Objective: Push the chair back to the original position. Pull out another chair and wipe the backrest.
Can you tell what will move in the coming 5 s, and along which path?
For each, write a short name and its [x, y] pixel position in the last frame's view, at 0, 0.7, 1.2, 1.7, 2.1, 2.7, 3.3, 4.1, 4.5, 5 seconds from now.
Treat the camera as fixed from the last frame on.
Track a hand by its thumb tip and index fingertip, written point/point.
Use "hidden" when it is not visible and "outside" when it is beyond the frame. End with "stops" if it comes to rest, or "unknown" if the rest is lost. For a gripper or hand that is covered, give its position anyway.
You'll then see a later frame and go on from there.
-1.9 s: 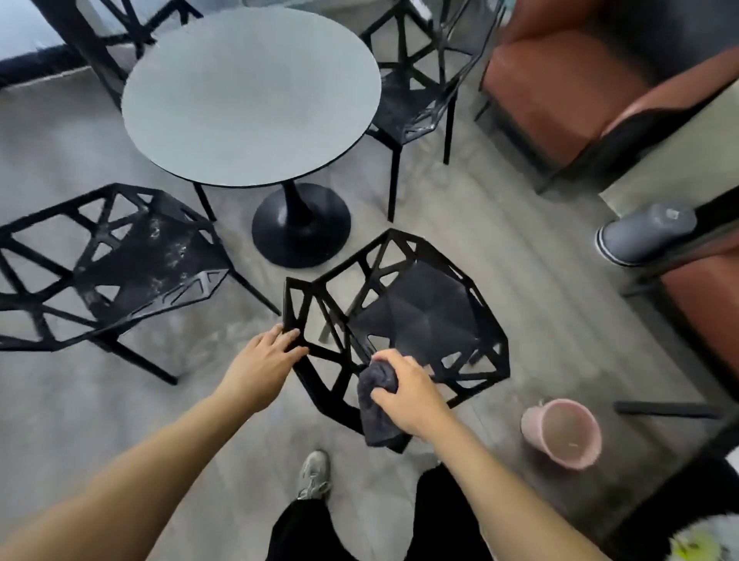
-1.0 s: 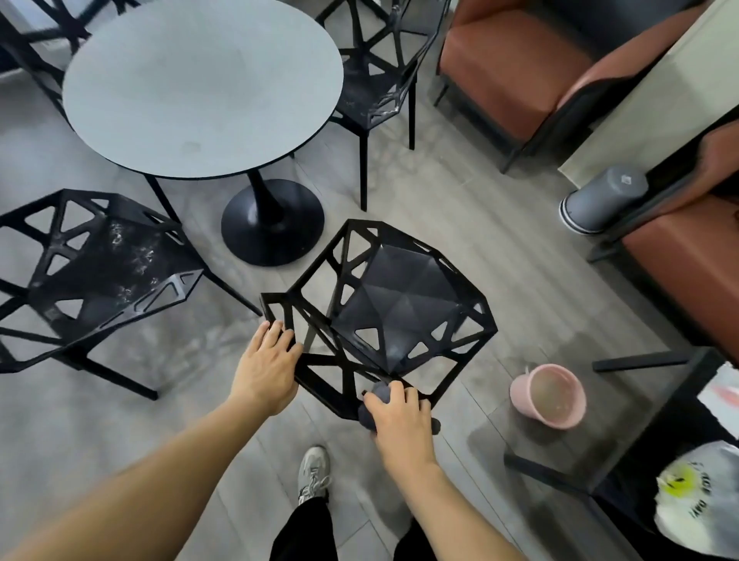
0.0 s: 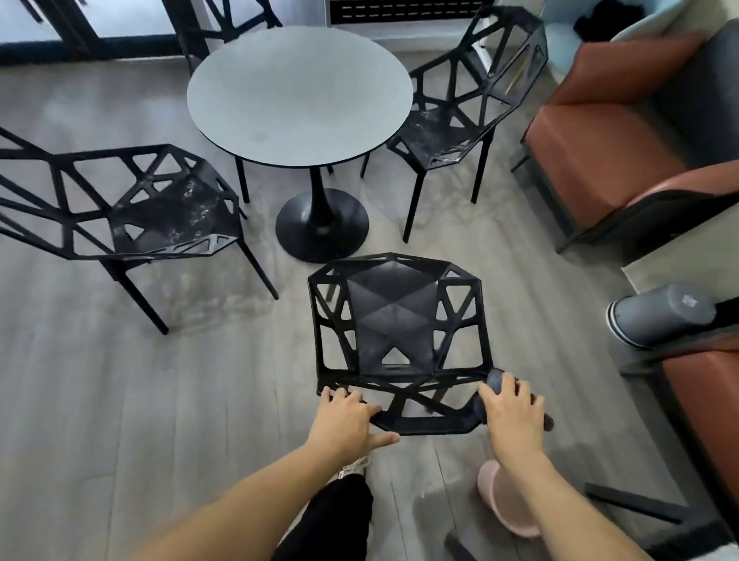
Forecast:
black geometric chair: [396, 338] [420, 288] [428, 278] [426, 269] [426, 269] [426, 269] [426, 269] hidden hidden hidden
black geometric chair: [136, 214] [136, 214] [136, 214] [136, 214] [136, 214] [136, 214] [136, 214] [136, 214] [133, 225] [121, 215]
dark gray cloth: [492, 391] [534, 296] [544, 282] [477, 237] [343, 225] [188, 208] [103, 132] [79, 142] [106, 159] [129, 163]
left hand: [399, 437]/[378, 410] [469, 348]/[437, 346] [489, 333]/[458, 329] [424, 281]/[408, 269] [277, 279]/[261, 268] [108, 265]/[94, 257] [41, 191]/[25, 186] [33, 208]/[2, 202] [51, 221]/outside [41, 203]/outside
right hand: [511, 433]/[493, 408] [549, 311]/[531, 297] [549, 296]/[537, 264] [479, 261]/[481, 222] [349, 250]/[341, 205] [198, 232]/[179, 185] [120, 153]/[91, 116] [88, 150]/[71, 133] [113, 162]/[102, 152] [133, 167]/[131, 158]

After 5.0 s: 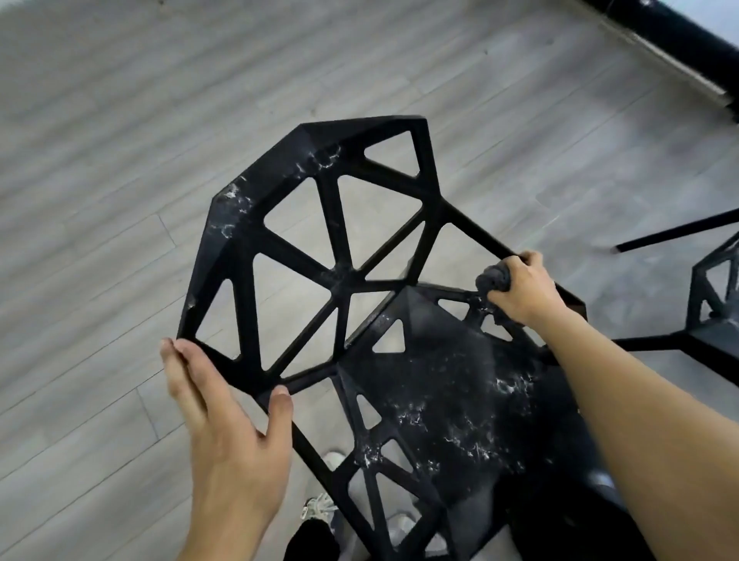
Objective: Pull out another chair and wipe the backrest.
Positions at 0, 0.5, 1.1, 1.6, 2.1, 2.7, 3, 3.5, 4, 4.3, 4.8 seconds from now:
black geometric chair: [393, 361] [426, 341] [432, 312] [439, 305] [452, 280] [453, 249] [451, 248] [451, 253] [455, 253] [454, 253] [447, 247]
dark gray cloth: [493, 281] [549, 330] [543, 381] [515, 410] [619, 287] [655, 78] [523, 27] [676, 102] [610, 58] [716, 133] [714, 141]
left hand: [284, 386]/[186, 336] [328, 270]/[273, 193] [386, 173]/[367, 90] [449, 142]/[448, 60] [473, 83]/[477, 40] [507, 43]/[500, 66] [501, 40]/[498, 66] [500, 49]/[499, 70] [505, 44]/[502, 68] [505, 46]/[503, 67] [500, 52]/[515, 57]
right hand: [490, 297]/[504, 274] [540, 331]/[563, 322] [535, 376]/[560, 382] [509, 403]/[528, 415] [583, 290]/[651, 269] [634, 85]/[681, 52] [515, 32]/[533, 13] [675, 97]/[710, 82] [599, 61]/[622, 41] [699, 125]/[736, 118] [704, 133]/outside

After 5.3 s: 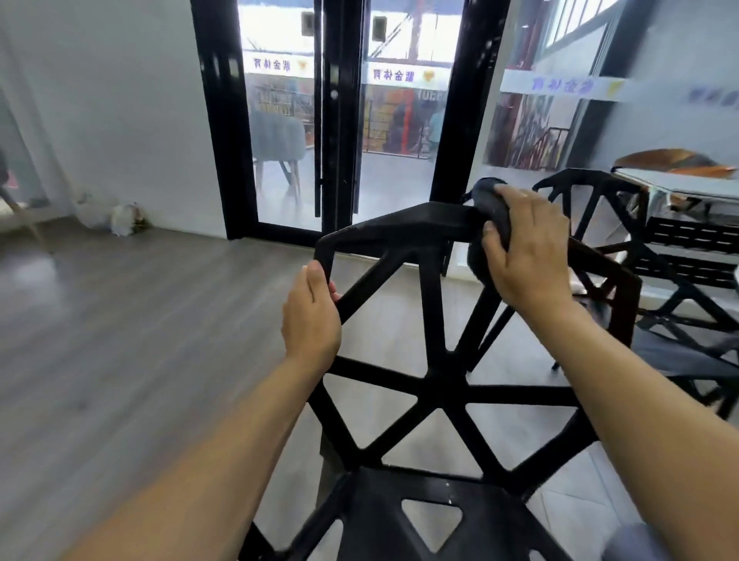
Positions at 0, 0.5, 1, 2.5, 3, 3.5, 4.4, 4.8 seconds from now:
black geometric chair: [439, 428] [435, 412] [435, 411] [440, 401] [443, 408] [446, 424] [440, 454] [436, 448]
dark gray cloth: [488, 220] [420, 204] [350, 225] [450, 219] [449, 225] [520, 223] [457, 361] [411, 282]
left hand: [310, 263]/[334, 293] [302, 259]/[335, 289] [311, 257]/[339, 283] [319, 255]/[348, 282] [326, 250]/[350, 279] [325, 247]/[350, 279] [306, 367]/[312, 362] [304, 368]/[311, 369]
right hand: [491, 223]/[502, 190] [418, 206]/[419, 188] [352, 224]/[356, 203] [461, 209]/[462, 187] [453, 200]/[459, 186] [534, 230]/[536, 203] [458, 370]/[443, 353] [409, 291]/[405, 267]

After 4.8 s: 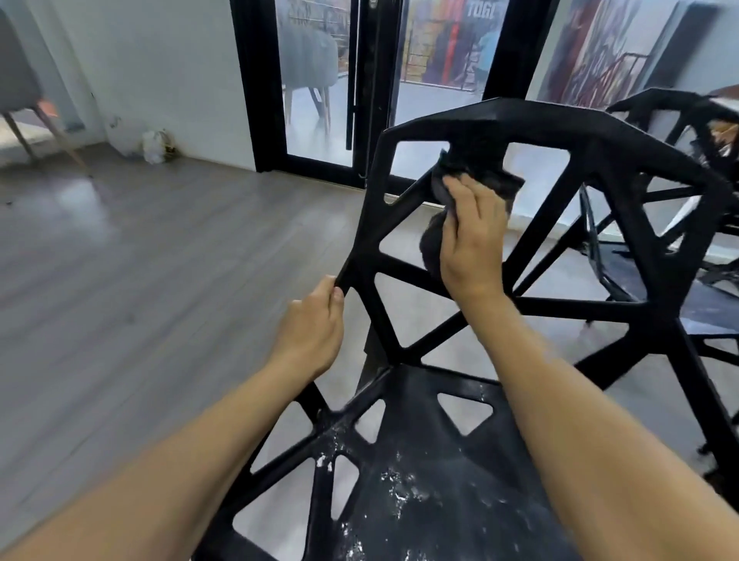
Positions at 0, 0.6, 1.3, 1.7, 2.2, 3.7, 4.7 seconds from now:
black geometric chair: [468, 376] [447, 358] [458, 379] [468, 375] [473, 374] [469, 383] [481, 385]
dark gray cloth: [456, 202] [382, 196] [465, 287] [490, 249] [491, 178] [597, 303] [397, 369]
left hand: [335, 286]/[342, 290] [320, 295]/[340, 314] [329, 289]/[337, 314] [335, 284]/[332, 310] [337, 282]/[332, 307] [339, 274]/[332, 290] [339, 274]/[341, 291]
right hand: [453, 213]/[451, 185] [379, 228]/[379, 186] [468, 306]/[460, 287] [497, 266]/[490, 243] [501, 173]/[499, 153] [611, 306]/[613, 290] [392, 371]/[402, 346]

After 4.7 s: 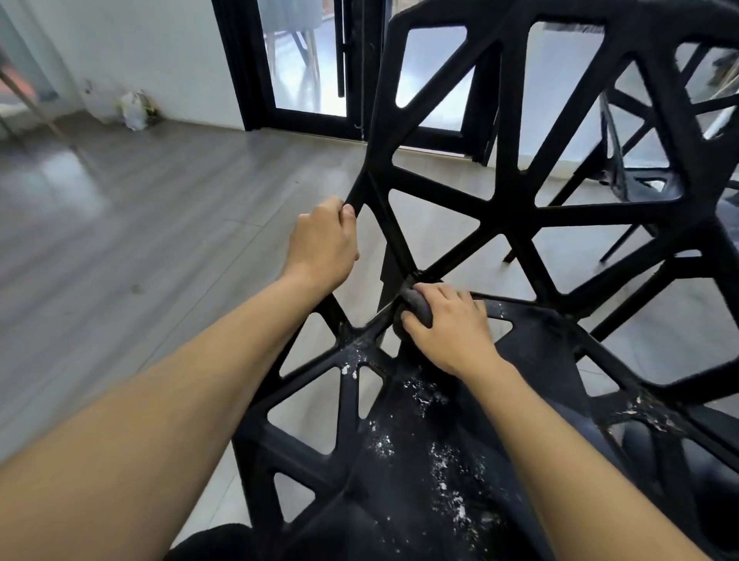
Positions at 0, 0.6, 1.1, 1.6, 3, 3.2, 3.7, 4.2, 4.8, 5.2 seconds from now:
black geometric chair: [508, 312] [484, 314] [484, 337] [474, 351] [469, 375] [472, 379] [464, 383] [485, 361] [486, 325] [480, 331]
dark gray cloth: [413, 308] [402, 301] [347, 335] [316, 385] [323, 464] [321, 460] [302, 406] [371, 419] [478, 364] [530, 312]
left hand: [346, 204]/[349, 226] [306, 296]/[324, 298] [307, 298]/[325, 304] [303, 301]/[316, 316] [291, 317]/[311, 323] [290, 318]/[310, 325] [287, 321]/[298, 343] [283, 323]/[294, 308] [386, 326]/[376, 329] [373, 324]/[368, 329]
right hand: [409, 309]/[417, 285] [413, 291]/[416, 290] [360, 327]/[371, 323] [290, 402]/[316, 363] [324, 467]/[342, 451] [327, 451]/[345, 452] [294, 411]/[313, 399] [363, 398]/[388, 394] [462, 379]/[494, 350] [519, 312]/[542, 306]

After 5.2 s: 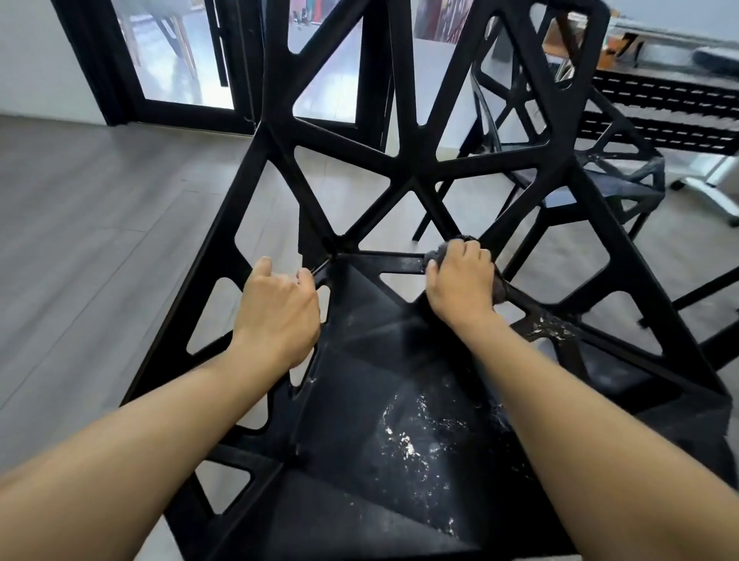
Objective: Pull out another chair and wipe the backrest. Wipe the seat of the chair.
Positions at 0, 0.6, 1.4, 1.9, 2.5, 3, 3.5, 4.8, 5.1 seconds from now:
black geometric chair: [404, 283] [404, 294] [410, 286] [415, 288] [407, 296] [403, 303] [410, 308] [393, 334] [394, 336]
dark gray cloth: [445, 264] [438, 276] [337, 257] [336, 285] [461, 289] [437, 301] [467, 334] [266, 469] [496, 426]
left hand: [294, 296]/[290, 303] [288, 298]/[288, 301] [295, 292]/[292, 300] [302, 289]/[296, 294] [294, 292]/[291, 296] [296, 287]/[295, 294] [292, 295]/[293, 300] [152, 415]/[194, 378] [155, 415]/[196, 379]
right hand: [435, 265]/[454, 257] [446, 263]/[459, 255] [328, 261]/[342, 258] [328, 294]/[337, 278] [448, 259]/[458, 265] [429, 285]/[427, 282] [459, 320]/[458, 306] [256, 473]/[276, 442] [496, 409]/[506, 394]

